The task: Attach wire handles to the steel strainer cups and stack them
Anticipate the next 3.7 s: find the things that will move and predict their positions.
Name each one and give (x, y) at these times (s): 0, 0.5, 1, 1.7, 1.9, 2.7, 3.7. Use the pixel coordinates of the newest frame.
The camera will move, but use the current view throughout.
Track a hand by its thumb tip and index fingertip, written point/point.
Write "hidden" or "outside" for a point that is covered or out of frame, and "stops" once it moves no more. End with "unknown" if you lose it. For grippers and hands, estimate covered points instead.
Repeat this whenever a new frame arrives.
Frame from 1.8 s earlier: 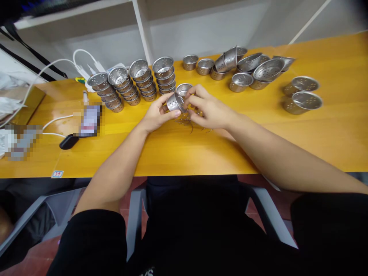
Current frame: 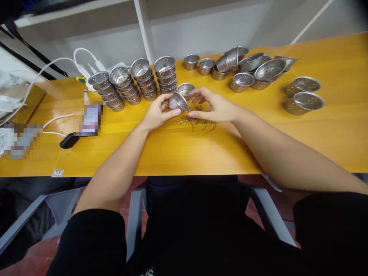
small steel strainer cup: (178, 102) (183, 101) (189, 80) (186, 88) stops
small steel strainer cup: (232, 58) (232, 58) (232, 58) (232, 58) (232, 57) (213, 48) (175, 106)
left hand: (180, 114)/(176, 96) (183, 116)/(180, 97) (177, 115)/(175, 98) (175, 115)/(175, 98) (175, 114)/(175, 97) (177, 112)/(175, 95) (184, 123)/(179, 96)
right hand: (187, 119)/(184, 100) (182, 115)/(179, 96) (179, 86)/(191, 83) (203, 72)/(212, 58) (230, 65)/(237, 52) (206, 56)/(210, 61) (177, 119)/(181, 112)

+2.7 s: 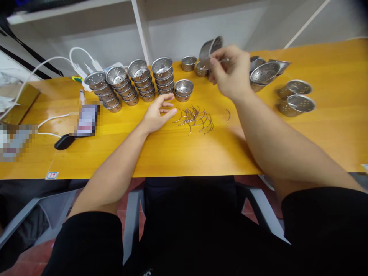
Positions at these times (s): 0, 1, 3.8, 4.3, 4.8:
small steel strainer cup: (210, 51) (173, 108) (185, 83) stops
left hand: (175, 113)/(173, 96) (182, 124)/(177, 97) (175, 116)/(177, 103) (175, 117)/(176, 104) (175, 117)/(177, 107)
right hand: (204, 58)/(208, 63) (175, 121)/(179, 114) (180, 91)/(187, 82) (216, 72)/(215, 76) (214, 81)/(211, 82)

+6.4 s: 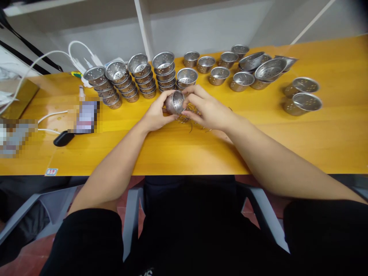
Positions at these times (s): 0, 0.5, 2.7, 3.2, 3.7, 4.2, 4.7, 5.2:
small steel strainer cup: (175, 103) (175, 104) hidden hidden (187, 73) stops
small steel strainer cup: (219, 75) (219, 75) hidden hidden hidden (208, 76) (176, 101) (178, 103)
left hand: (181, 120)/(178, 93) (182, 120)/(180, 92) (177, 116)/(177, 96) (178, 116)/(177, 97) (178, 116)/(178, 98) (179, 116)/(178, 97) (177, 103)/(177, 97) (179, 106)/(177, 99)

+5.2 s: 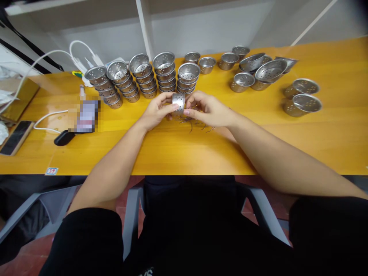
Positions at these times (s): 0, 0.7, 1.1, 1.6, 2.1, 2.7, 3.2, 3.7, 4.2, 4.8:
small steel strainer cup: (178, 103) (179, 104) (170, 97) (183, 102) (193, 59) (191, 63) stops
small steel strainer cup: (207, 65) (207, 65) (207, 65) (207, 65) (207, 65) (207, 65) (207, 65) (207, 65) (214, 57) (179, 107)
left hand: (180, 106)/(178, 99) (179, 113)/(178, 95) (171, 102)/(167, 91) (184, 118)/(176, 96) (179, 117)/(176, 97) (179, 117)/(177, 99) (179, 118)/(178, 100) (179, 118)/(177, 102) (180, 117)/(179, 100) (186, 124)/(181, 98)
right hand: (183, 114)/(187, 111) (183, 115)/(188, 111) (186, 116)/(192, 111) (181, 114)/(179, 97) (182, 69)/(191, 63) (185, 71)/(192, 63) (197, 43)/(200, 42) (208, 78)/(207, 67) (203, 75)/(202, 77) (181, 107)/(182, 98)

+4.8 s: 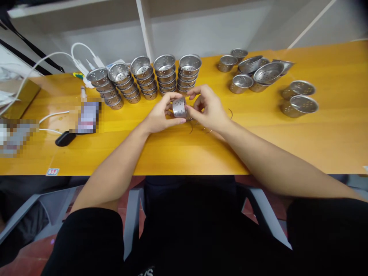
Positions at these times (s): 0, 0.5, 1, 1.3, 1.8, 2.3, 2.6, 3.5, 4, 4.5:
small steel strainer cup: (179, 108) (178, 104) (177, 106) (178, 107) (176, 100) (197, 96) (209, 87) (203, 88) stops
small steel strainer cup: (241, 84) (241, 84) (241, 84) (241, 84) (241, 84) (241, 84) (241, 84) (240, 84) (189, 105) (183, 106)
left hand: (186, 124)/(181, 99) (179, 102)/(180, 97) (178, 99)/(179, 103) (178, 99)/(180, 104) (176, 108)/(168, 94) (179, 114)/(176, 99) (179, 116)/(177, 103) (178, 116)/(177, 105) (186, 121)/(183, 99) (182, 114)/(179, 100)
right hand: (182, 108)/(182, 99) (182, 114)/(180, 102) (178, 122)/(181, 114) (179, 121)/(182, 115) (184, 125)/(185, 118) (194, 108)/(198, 104) (202, 95)/(209, 93) (234, 90)/(234, 90) (185, 108)/(189, 107) (184, 117)/(190, 115)

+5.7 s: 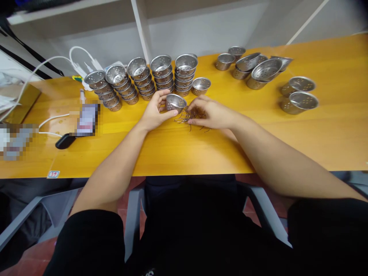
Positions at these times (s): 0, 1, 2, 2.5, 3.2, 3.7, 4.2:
small steel strainer cup: (175, 103) (209, 75) (204, 81) stops
small steel strainer cup: hidden hidden hidden hidden (210, 45) (178, 105) (177, 108)
left hand: (177, 115)/(170, 92) (176, 116)/(175, 98) (175, 118)/(175, 101) (175, 118)/(175, 104) (176, 118)/(176, 105) (182, 117)/(182, 96) (180, 125)/(179, 101)
right hand: (185, 125)/(188, 113) (202, 83)/(207, 79) (207, 58)/(199, 59) (203, 60)/(194, 60) (208, 56)/(210, 54) (176, 116)/(189, 115) (183, 122)/(187, 118)

